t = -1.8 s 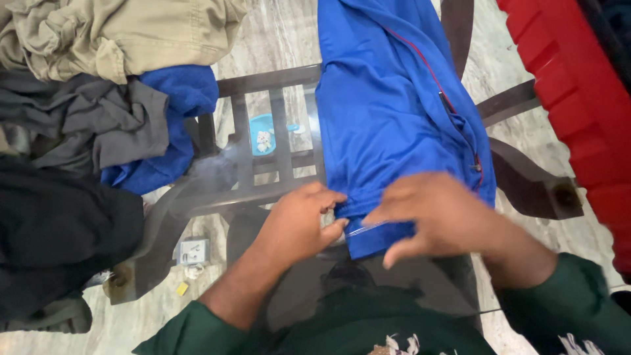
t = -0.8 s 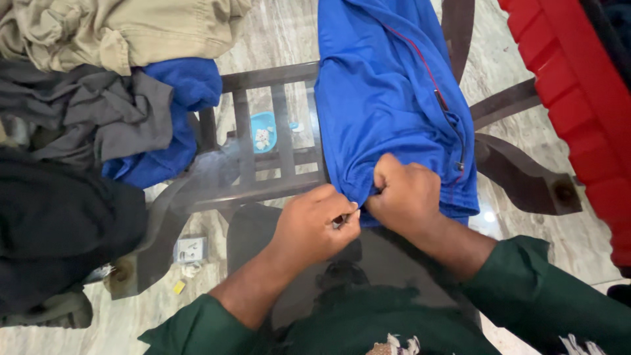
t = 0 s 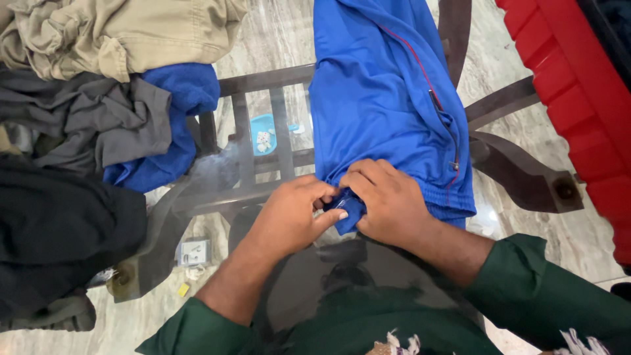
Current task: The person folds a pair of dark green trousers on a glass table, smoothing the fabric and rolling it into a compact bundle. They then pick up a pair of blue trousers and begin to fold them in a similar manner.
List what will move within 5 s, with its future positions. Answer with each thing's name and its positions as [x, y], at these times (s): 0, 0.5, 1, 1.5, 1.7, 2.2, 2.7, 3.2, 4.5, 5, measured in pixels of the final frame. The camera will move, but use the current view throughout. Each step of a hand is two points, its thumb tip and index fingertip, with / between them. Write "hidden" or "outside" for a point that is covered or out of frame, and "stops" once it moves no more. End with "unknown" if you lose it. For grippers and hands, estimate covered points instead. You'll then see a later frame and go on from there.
blue track trousers with red piping: [388, 106] [388, 108] [388, 106] [387, 104] [390, 107] [387, 108] [387, 104] [374, 114] [348, 187] [348, 193]
left hand: [343, 217]/[337, 197] [340, 210]/[339, 202] [331, 203]/[330, 182] [329, 216]/[338, 187] [321, 210]/[337, 177] [324, 216]/[340, 183] [330, 206]/[337, 191] [326, 192]/[320, 182] [262, 146]/[279, 141] [231, 151]/[236, 135]
right hand: [353, 207]/[345, 184] [355, 202]/[338, 177] [348, 195]/[340, 165] [341, 187]/[341, 152] [341, 207]/[347, 171] [337, 197]/[347, 188] [385, 227]/[377, 186] [431, 181]/[416, 139] [370, 187]/[367, 190] [371, 173]/[369, 146]

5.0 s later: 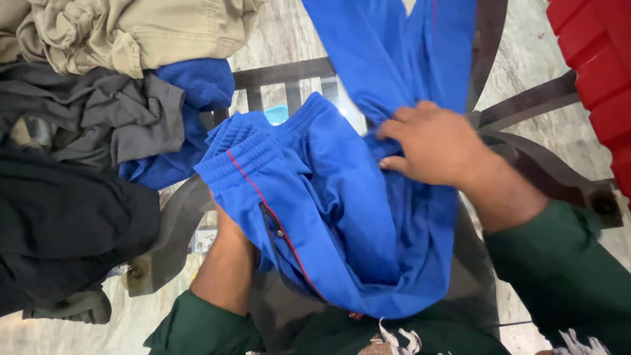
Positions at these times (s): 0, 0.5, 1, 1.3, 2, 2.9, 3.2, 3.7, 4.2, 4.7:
blue track trousers with red piping: [363, 187] [409, 154] [369, 184] [366, 188] [378, 132] [379, 62] [365, 47] [338, 49] [355, 84] [355, 79]
left hand: [245, 141]/[251, 125] [278, 149]/[262, 130] [265, 146]/[286, 133] [268, 173]/[305, 153] [265, 90]/[265, 69] [354, 132]/[351, 105] [362, 132]/[349, 101] [331, 117]/[354, 108] [344, 129]/[384, 134] [369, 156]/[364, 113]
right hand: [388, 167]/[387, 139] [324, 210]/[333, 160] [366, 120]/[363, 117] [363, 140]/[357, 108] [428, 80]/[403, 57] [401, 142]/[431, 80] [407, 67]/[402, 61] [370, 99]/[376, 83] [404, 105]/[377, 105] [375, 137]/[376, 97]

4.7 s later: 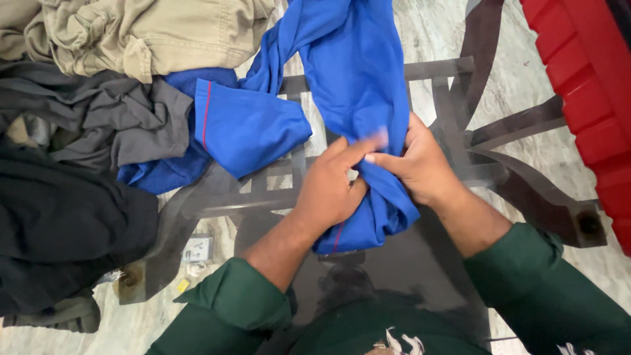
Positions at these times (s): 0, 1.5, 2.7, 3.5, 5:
blue track trousers with red piping: [357, 94] [366, 124] [362, 138] [355, 141] [368, 151]
left hand: [367, 169]/[364, 128] [318, 171]/[340, 168] [313, 207]/[303, 166] [259, 153]/[211, 113] [331, 189]/[321, 171]
right hand: [374, 152]/[375, 112] [426, 176]/[410, 175] [408, 168]/[437, 162] [380, 215]/[367, 163] [409, 136]/[395, 131]

